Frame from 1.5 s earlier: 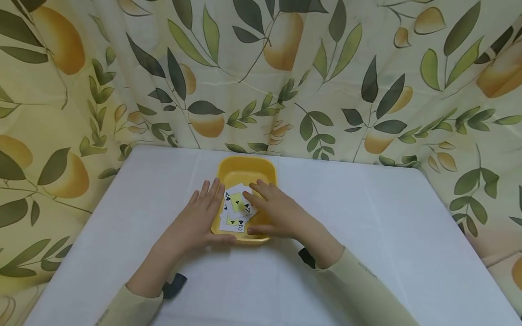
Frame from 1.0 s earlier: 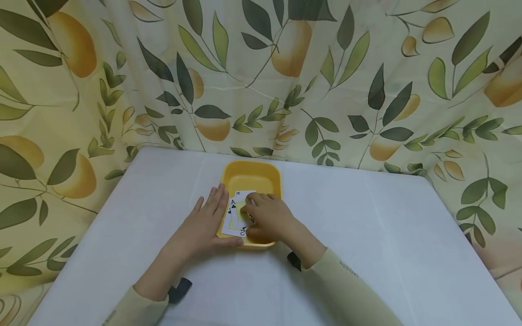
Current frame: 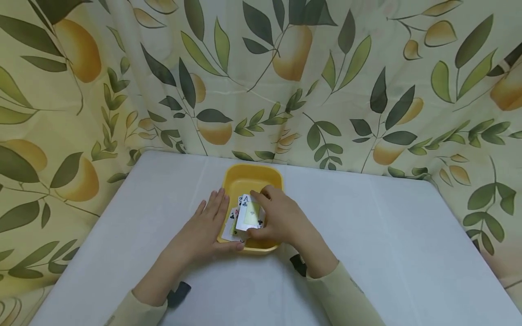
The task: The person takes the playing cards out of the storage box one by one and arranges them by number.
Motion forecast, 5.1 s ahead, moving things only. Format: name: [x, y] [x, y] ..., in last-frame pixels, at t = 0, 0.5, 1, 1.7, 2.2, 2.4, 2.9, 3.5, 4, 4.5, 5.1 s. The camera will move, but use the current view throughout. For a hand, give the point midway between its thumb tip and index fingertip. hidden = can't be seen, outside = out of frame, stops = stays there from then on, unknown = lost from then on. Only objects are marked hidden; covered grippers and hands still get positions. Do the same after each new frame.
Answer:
ace of spades playing card: [250, 214] [279, 199] [297, 190] [302, 196] stops
ace of diamonds playing card: [237, 216] [237, 216] [237, 216] [237, 216] [237, 216] [237, 216] [237, 216] [251, 222] stops
right hand: [258, 212] [284, 199] [301, 191] [305, 194] [306, 192] [303, 192] [269, 207] [257, 230] [259, 234] [256, 233] [255, 230]

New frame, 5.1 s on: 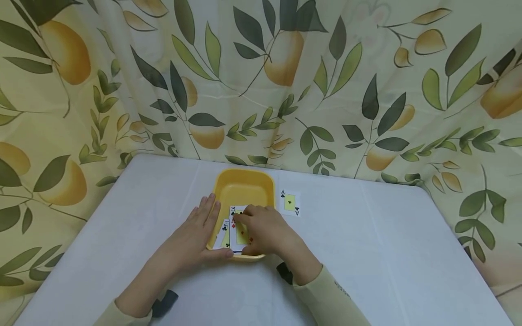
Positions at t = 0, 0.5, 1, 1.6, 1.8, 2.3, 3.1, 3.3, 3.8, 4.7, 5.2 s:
ace of diamonds playing card: [241, 232] [253, 214] [295, 203] [313, 200] [315, 202] [316, 206] stops
right hand: [246, 235] [260, 213] [300, 201] [319, 198] [322, 200] [320, 204] [309, 196] [290, 200] [258, 223] [251, 235] [250, 229]

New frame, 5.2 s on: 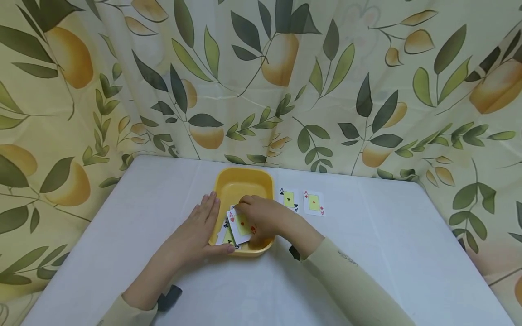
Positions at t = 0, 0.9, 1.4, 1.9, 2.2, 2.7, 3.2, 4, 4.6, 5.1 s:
ace of hearts playing card: [241, 225] [292, 200] [321, 198] [337, 196] [341, 197] [343, 202] stops
right hand: [251, 225] [298, 200] [327, 198] [343, 196] [347, 198] [349, 203] [348, 205] [288, 201] [242, 224] [237, 230]

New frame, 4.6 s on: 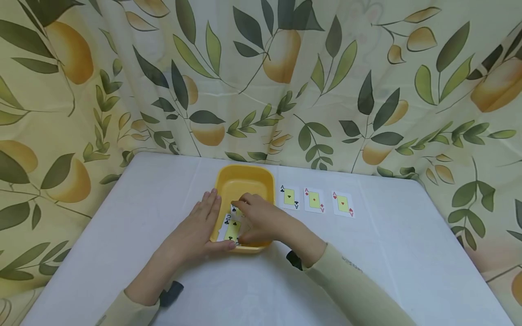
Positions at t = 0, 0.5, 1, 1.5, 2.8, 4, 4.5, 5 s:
queen of clubs playing card: [232, 230] [233, 226] [232, 221] [237, 219] [284, 212] [291, 226] stops
right hand: [244, 221] [238, 227] [239, 226] [243, 218] [291, 212] [297, 226] [297, 226] [288, 218]

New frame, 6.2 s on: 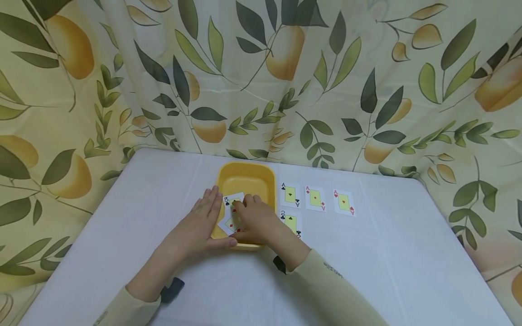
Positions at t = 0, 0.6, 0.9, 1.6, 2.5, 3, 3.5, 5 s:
queen of diamonds playing card: [232, 224] [236, 223] [237, 222] [244, 208] [278, 205] [292, 209] [305, 213] [319, 227]
right hand: [241, 222] [240, 222] [241, 220] [250, 208] [283, 205] [296, 210] [309, 214] [323, 227]

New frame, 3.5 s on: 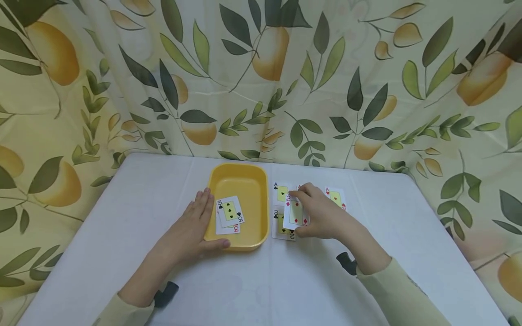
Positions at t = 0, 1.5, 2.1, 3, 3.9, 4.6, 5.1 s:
queen of diamonds playing card: [296, 211] [310, 224] stops
right hand: [300, 212] [315, 224] [314, 227] [310, 221] [254, 213] [237, 214] [237, 219]

